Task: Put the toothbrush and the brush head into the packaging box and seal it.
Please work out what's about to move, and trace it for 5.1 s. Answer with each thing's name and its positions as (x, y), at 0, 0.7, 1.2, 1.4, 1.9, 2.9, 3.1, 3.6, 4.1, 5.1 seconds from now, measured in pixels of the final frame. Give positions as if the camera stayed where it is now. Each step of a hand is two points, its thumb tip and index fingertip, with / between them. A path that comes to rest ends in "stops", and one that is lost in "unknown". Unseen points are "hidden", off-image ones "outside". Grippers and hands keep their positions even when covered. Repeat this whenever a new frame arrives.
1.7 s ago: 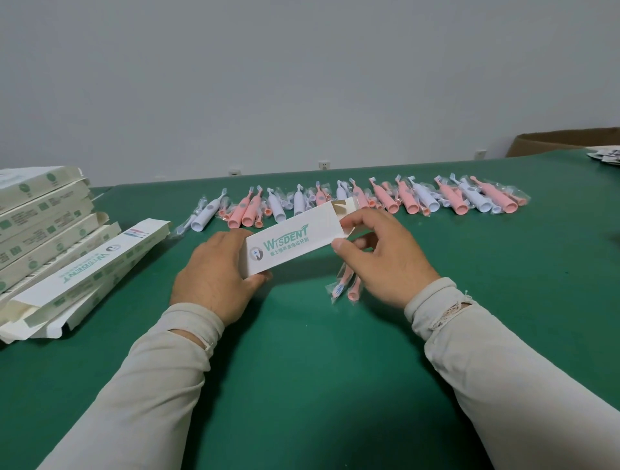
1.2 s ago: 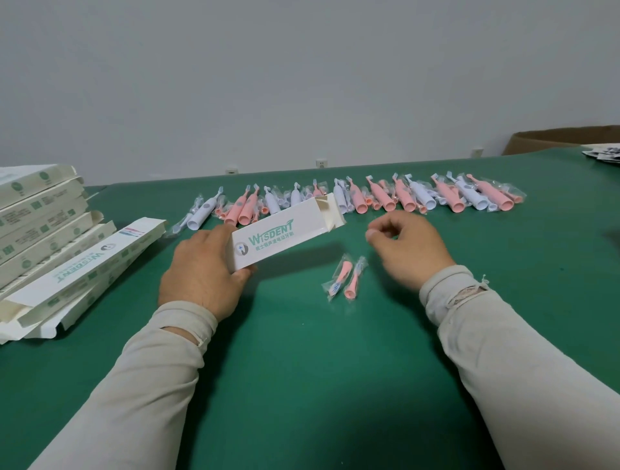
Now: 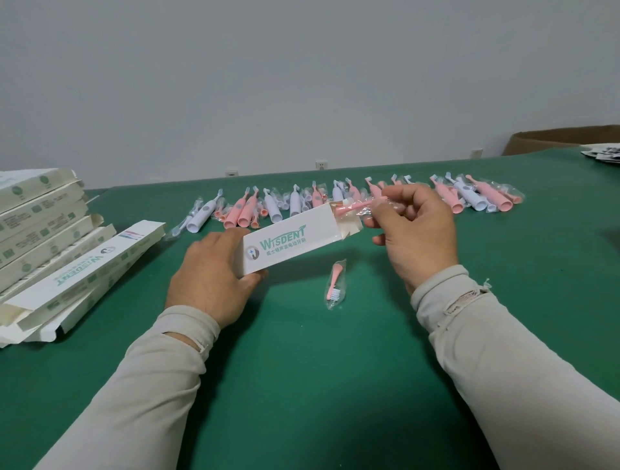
white Wisdent packaging box: (291, 238) (292, 240) (276, 231) (280, 236) (285, 239) (295, 249) (296, 247) (294, 247) (296, 248) (291, 244)
wrapped pink brush head: (335, 284) (335, 284) (346, 266) (376, 193) (344, 219) (349, 227) (349, 226) (355, 225) (349, 225) hidden
left hand: (264, 268)/(248, 237) (261, 269)/(249, 234) (247, 265)/(229, 241) (251, 267)/(235, 242) (256, 268)/(243, 237) (262, 273)/(255, 239) (262, 272)/(253, 236) (261, 272)/(252, 236) (264, 273)/(256, 236) (263, 273)/(251, 239)
right hand: (375, 200)/(384, 194) (367, 193)/(336, 214) (346, 272)/(364, 281) (369, 198)/(371, 215) (343, 229)/(337, 221) (343, 230)/(344, 236) (352, 216)/(353, 217) (359, 227)/(354, 210) (347, 226)/(355, 227) (347, 241)/(334, 216)

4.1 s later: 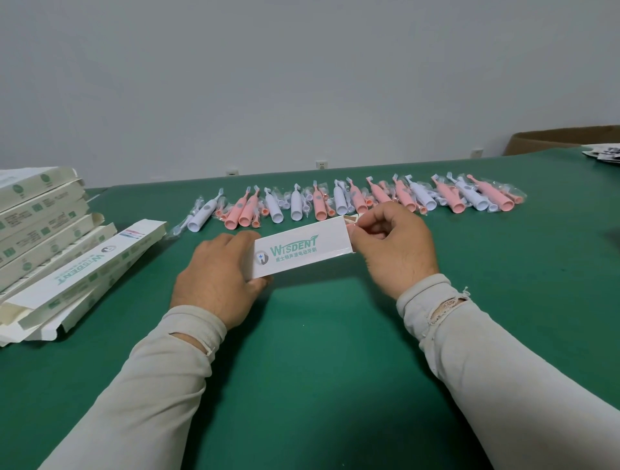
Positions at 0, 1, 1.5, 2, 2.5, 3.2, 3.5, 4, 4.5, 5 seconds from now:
white Wisdent packaging box: (298, 247) (293, 243) (294, 242) (294, 238) (294, 238) (325, 213) (352, 200) outside outside hidden
left hand: (266, 272)/(258, 235) (265, 272)/(253, 238) (270, 271)/(258, 235) (269, 268)/(256, 233) (266, 266)/(253, 225) (307, 272)/(293, 233) (336, 284)/(324, 227) (365, 279)/(363, 255) (374, 291)/(379, 279) (311, 290)/(307, 279)
right hand: (349, 226)/(358, 226) (350, 241)/(336, 216) (351, 226)/(339, 202) (350, 220)/(342, 208) (350, 221)/(344, 221) (318, 243)/(315, 243) (333, 242)/(329, 243) outside outside (329, 262)/(333, 275)

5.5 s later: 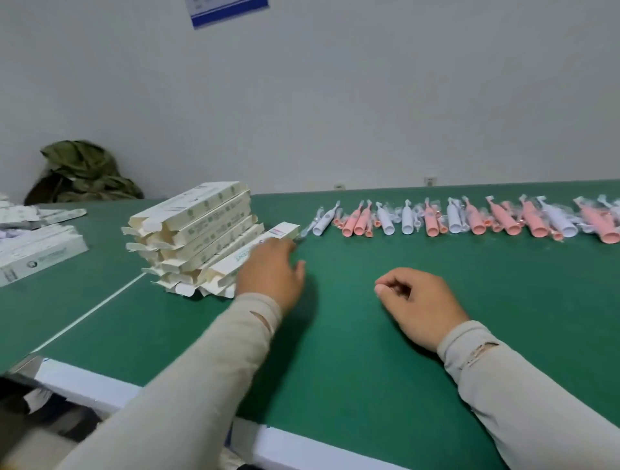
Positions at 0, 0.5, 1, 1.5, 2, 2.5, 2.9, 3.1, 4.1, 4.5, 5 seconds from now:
white Wisdent packaging box: (247, 252) (268, 246) (377, 215) (376, 238) (350, 238) (354, 237) (348, 244) (347, 244) (354, 242) stops
left hand: (300, 259)/(292, 246) (255, 256)/(250, 251) (357, 233)/(359, 235) (379, 217)/(400, 225) (358, 219)/(368, 230) (371, 223)/(382, 214) (350, 222)/(367, 234) (351, 221)/(370, 229) (378, 222)/(377, 222) (363, 220)/(383, 233) (371, 220)/(377, 223)
right hand: (377, 289)/(376, 295) (386, 281)/(384, 287) (402, 253)/(391, 260) (399, 259)/(385, 274) (392, 253)/(400, 272) (402, 260)/(391, 279) (396, 267)/(390, 268) (384, 270)/(387, 265) (384, 266)/(396, 266) (387, 276)/(390, 258) (395, 266)/(390, 262)

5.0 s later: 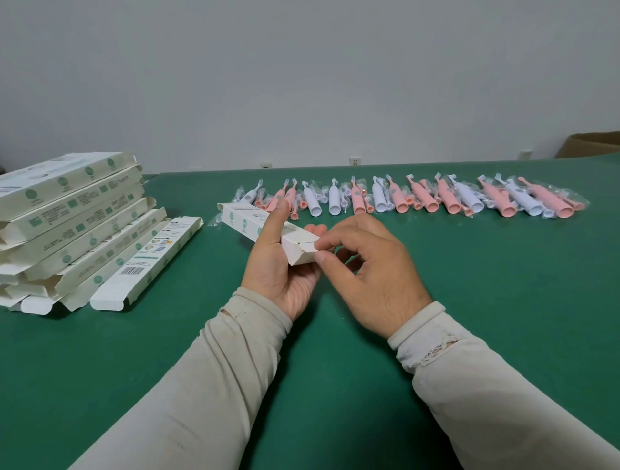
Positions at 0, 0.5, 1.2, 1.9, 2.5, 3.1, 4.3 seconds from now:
white Wisdent packaging box: (269, 232) (290, 230) (368, 227) (397, 206) (376, 210) (389, 210) (323, 199)
pink electric toothbrush: (548, 199) (548, 199) (548, 199) (548, 199) (543, 187) (574, 198) (432, 184)
left hand: (291, 200)/(300, 203) (306, 197)/(321, 196) (350, 274)/(321, 247) (386, 237)/(359, 214) (368, 243)/(348, 216) (379, 243)/(358, 217) (301, 242)/(286, 202)
right hand: (320, 254)/(315, 249) (320, 253)/(338, 245) (379, 204)/(370, 212) (575, 199)/(582, 185) (546, 191)/(538, 190) (571, 219)/(569, 209) (448, 204)/(440, 228)

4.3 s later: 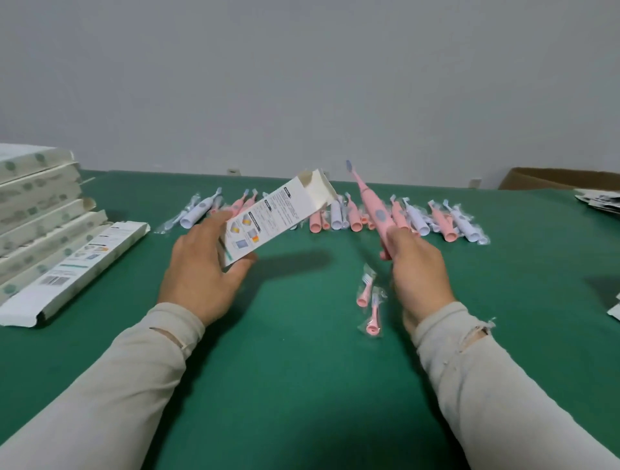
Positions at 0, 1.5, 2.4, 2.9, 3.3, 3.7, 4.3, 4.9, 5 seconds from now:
white Wisdent packaging box: (274, 216) (292, 250) (294, 254) (291, 252) (289, 248) (294, 254) (297, 262) (288, 251) (289, 251)
pink electric toothbrush: (376, 210) (437, 201) (408, 237) (367, 230) (334, 246) hidden hidden hidden hidden
left hand: (248, 258)/(235, 216) (271, 275)/(255, 241) (268, 279)/(259, 242) (271, 275)/(256, 240) (271, 273)/(253, 241) (272, 278)/(260, 243) (267, 283)/(265, 247) (253, 273)/(251, 242) (256, 273)/(252, 244)
right hand: (390, 231)/(382, 252) (394, 220)/(386, 231) (351, 238)/(348, 235) (394, 228)/(384, 228) (373, 242)/(370, 220) (347, 258)/(337, 248) (345, 264)/(336, 261) (379, 261)/(390, 266) (360, 295)/(381, 285)

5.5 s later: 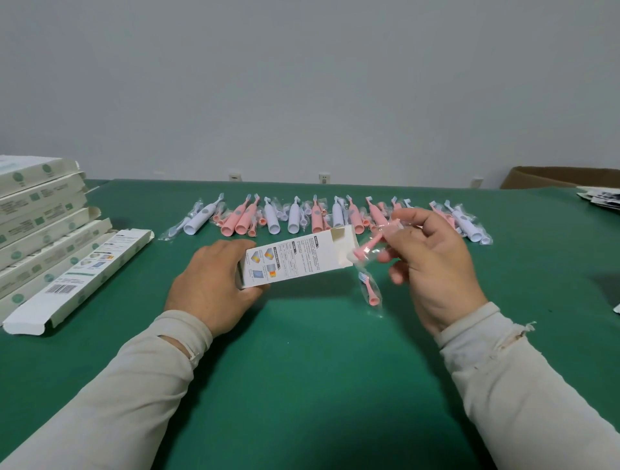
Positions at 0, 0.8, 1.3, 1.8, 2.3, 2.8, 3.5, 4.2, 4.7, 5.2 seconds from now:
white Wisdent packaging box: (294, 258) (299, 262) (303, 265) (302, 267) (292, 258) (295, 259) (305, 267) (303, 267) (302, 266) (301, 262)
wrapped pink brush head: (376, 241) (351, 253) hidden hidden hidden hidden hidden hidden hidden hidden
wrapped pink brush head: (370, 290) (370, 290) (369, 288) (369, 286) (368, 285) (396, 249) (367, 241) hidden hidden hidden
left hand: (263, 279)/(258, 250) (265, 283)/(264, 251) (269, 287)/(267, 250) (271, 287)/(268, 254) (262, 280)/(256, 253) (264, 282)/(257, 251) (272, 289)/(270, 253) (271, 290)/(268, 255) (271, 289)/(269, 256) (272, 285)/(267, 256)
right hand: (383, 232)/(389, 220) (357, 249)/(355, 250) (352, 258)/(360, 259) (358, 263)/(359, 255) (368, 285)/(372, 280) (392, 238)/(396, 215) (358, 239)/(376, 233) (351, 264)/(338, 263) (362, 265)/(354, 244) (351, 263)/(341, 240)

